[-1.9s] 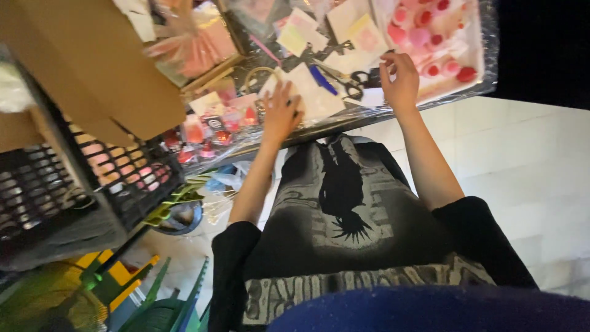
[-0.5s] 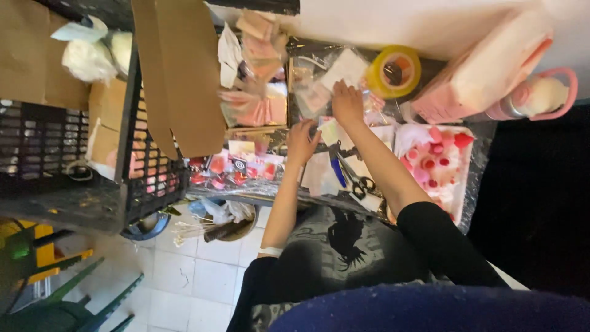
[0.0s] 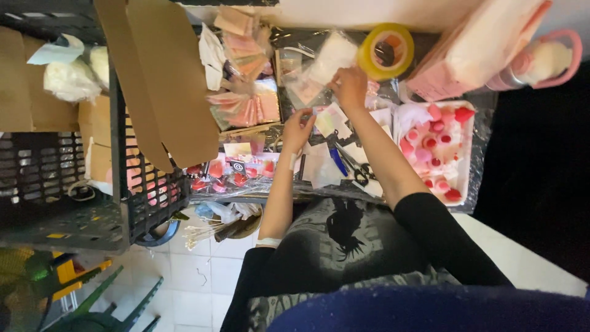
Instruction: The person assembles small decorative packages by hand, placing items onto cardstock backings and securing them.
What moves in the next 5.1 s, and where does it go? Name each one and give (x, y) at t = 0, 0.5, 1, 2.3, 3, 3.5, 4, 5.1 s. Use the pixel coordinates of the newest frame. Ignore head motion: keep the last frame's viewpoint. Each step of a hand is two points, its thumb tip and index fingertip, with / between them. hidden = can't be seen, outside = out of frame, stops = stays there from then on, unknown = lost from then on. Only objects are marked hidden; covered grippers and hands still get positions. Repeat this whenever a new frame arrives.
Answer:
small clear plastic bag: (326, 85) (333, 70) (319, 115) (322, 146) (330, 155) (316, 141) (316, 143) (316, 163)
left hand: (316, 119)/(312, 113) (321, 107)/(318, 104) (299, 117)/(325, 119) (312, 153)/(308, 150) (325, 162)/(330, 148) (320, 147)/(318, 137) (325, 147)/(324, 136) (321, 173)/(323, 158)
right hand: (328, 86)/(336, 83) (332, 73)/(343, 70) (324, 121)/(324, 113) (332, 144)/(331, 138) (340, 152)/(341, 138) (419, 136)/(426, 130) (399, 121)/(418, 118) (337, 157)/(332, 147)

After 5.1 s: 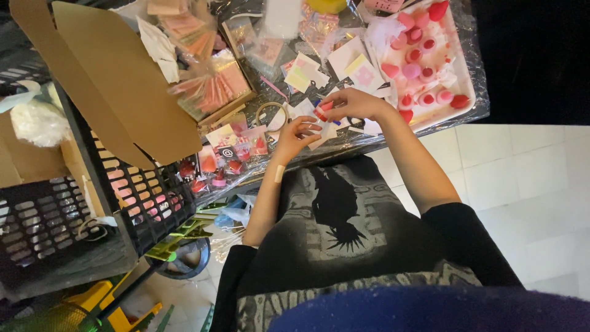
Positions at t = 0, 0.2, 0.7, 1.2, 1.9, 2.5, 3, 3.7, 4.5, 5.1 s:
red strawberry-shaped lip balm: (323, 111) (322, 113) (341, 111) (370, 104) (396, 66) (364, 76) (354, 78) (364, 84) (356, 86) (343, 84)
small clear plastic bag: (311, 129) (310, 131) (282, 118) (265, 87) hidden hidden hidden hidden hidden hidden
pink striped printed card: hidden hidden hidden (275, 68) (284, 71) (287, 82) stops
left hand: (318, 137)/(316, 122) (318, 140)/(315, 123) (287, 130)/(275, 109) (269, 92)/(261, 80) (277, 81)/(274, 74) (276, 86)/(249, 78) (277, 84)/(254, 71) (269, 82)/(251, 78) (323, 98)/(316, 80) (348, 95)/(340, 78)
right hand: (328, 116)/(321, 107) (327, 116)/(320, 109) (341, 117)/(337, 106) (368, 111)/(370, 93) (389, 70)/(397, 58) (361, 83)/(361, 67) (345, 85)/(354, 73) (356, 89)/(366, 79) (356, 89)/(362, 72) (410, 49)/(433, 38)

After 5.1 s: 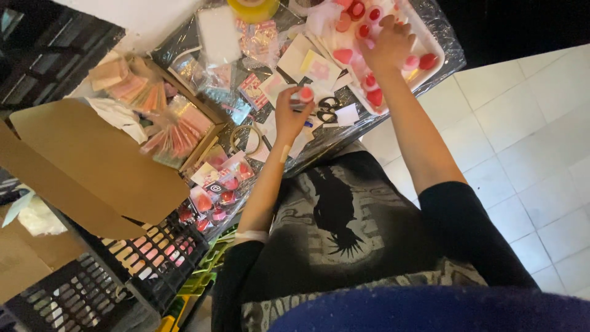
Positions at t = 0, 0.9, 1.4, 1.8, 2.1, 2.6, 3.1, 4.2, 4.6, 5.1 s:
white tissue: (118, 117) (118, 117) (118, 117) hidden hidden hidden hidden (247, 196) (281, 186) (278, 199)
red strawberry-shaped lip balm: (305, 94) (355, 70) (264, 158) (243, 183) (245, 186) (221, 187) (202, 199) (260, 166) (285, 162) (282, 169)
left hand: (313, 103)/(300, 89) (344, 79)/(339, 65) (255, 168)/(254, 164) (231, 204)/(230, 192) (233, 206)/(237, 196) (204, 210)/(207, 196) (183, 220)/(185, 211) (257, 184)/(244, 178) (285, 186)/(275, 179) (287, 188)/(270, 188)
right hand: (363, 38)/(383, 21) (350, 79)/(359, 56) (289, 143)/(284, 124) (270, 171)/(265, 170) (265, 167)/(245, 163) (223, 155)/(219, 148) (137, 137)/(142, 132) (264, 174)/(258, 170) (289, 174)/(283, 167) (289, 172)/(275, 174)

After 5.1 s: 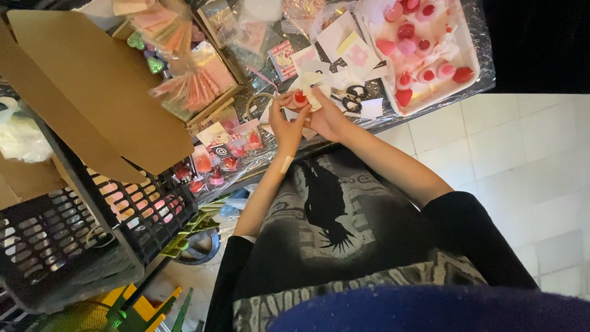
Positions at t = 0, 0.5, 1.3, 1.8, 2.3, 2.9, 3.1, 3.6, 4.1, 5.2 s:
white tissue: (312, 89) (314, 93) (413, 106) (408, 106) (365, 96) (252, 141) (236, 151) (212, 141) (230, 147) (215, 129)
red strawberry-shaped lip balm: (300, 98) (307, 103) (352, 69) hidden hidden (323, 92) stops
pink strawberry-shaped lip balm: (407, 47) (407, 47) (407, 47) (364, 50) (332, 81) (277, 125) (270, 134) (260, 134) (252, 136) (246, 113)
left hand: (308, 105)/(291, 101) (314, 113)/(298, 105) (356, 78)/(354, 57) (377, 54)/(359, 50) (339, 95)/(328, 61) (264, 142)/(250, 125) (249, 155)/(237, 139) (231, 154)/(209, 140) (234, 151)/(221, 135) (225, 131)/(201, 115)
right hand: (314, 88)/(296, 92) (319, 93)/(303, 96) (409, 97)/(397, 93) (424, 104)/(410, 97) (386, 89)/(370, 84) (272, 120)/(260, 120) (256, 129)/(245, 131) (236, 130)/(232, 128) (247, 134)/(243, 137) (238, 112)/(230, 113)

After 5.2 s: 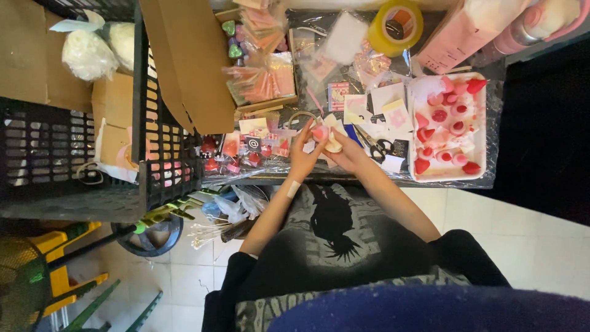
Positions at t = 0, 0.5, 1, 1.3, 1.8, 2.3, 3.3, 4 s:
pink strawberry-shaped lip balm: (320, 134) (326, 127) (320, 124) (327, 130) (324, 133) (323, 127) (323, 121) (332, 135)
left hand: (325, 141)/(311, 119) (330, 138)/(324, 111) (327, 134)/(322, 115) (334, 143)/(332, 117) (332, 141)/(332, 120) (337, 136)/(328, 112) (329, 130)/(317, 107) (333, 143)/(332, 119)
right hand: (335, 129)/(322, 128) (333, 118)/(325, 119) (334, 118)/(321, 117) (338, 117)/(325, 125) (334, 126)/(317, 126) (340, 124)/(323, 124) (334, 130)/(327, 124) (337, 126)/(329, 121)

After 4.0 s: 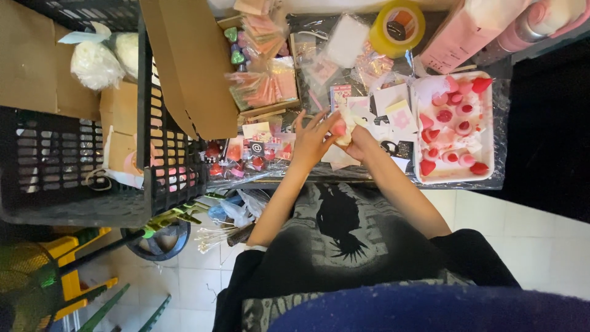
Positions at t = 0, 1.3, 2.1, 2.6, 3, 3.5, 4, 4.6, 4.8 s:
white tissue: (347, 127) (262, 68) (243, 55) stops
pink strawberry-shaped lip balm: (337, 128) (253, 126) (255, 123) (335, 118) (366, 106) (366, 111) (347, 126) (362, 125) (367, 133)
small clear plastic bag: hidden hidden hidden hidden (310, 90) (309, 120) (311, 122) (329, 127) (327, 129)
left hand: (338, 136)/(337, 112) (273, 134)/(256, 122) (281, 132)/(265, 120) (333, 130)/(320, 98) (321, 104)/(316, 89) (310, 109)/(304, 106) (321, 132)/(307, 114) (322, 129)/(327, 124) (324, 128)/(328, 126)
right hand: (342, 119)/(333, 114) (273, 68)/(263, 55) (249, 40)/(248, 34) (342, 116)/(333, 112) (369, 107)/(367, 106) (361, 117)/(357, 112) (340, 137)/(338, 130) (354, 134)/(351, 130) (355, 144)/(357, 131)

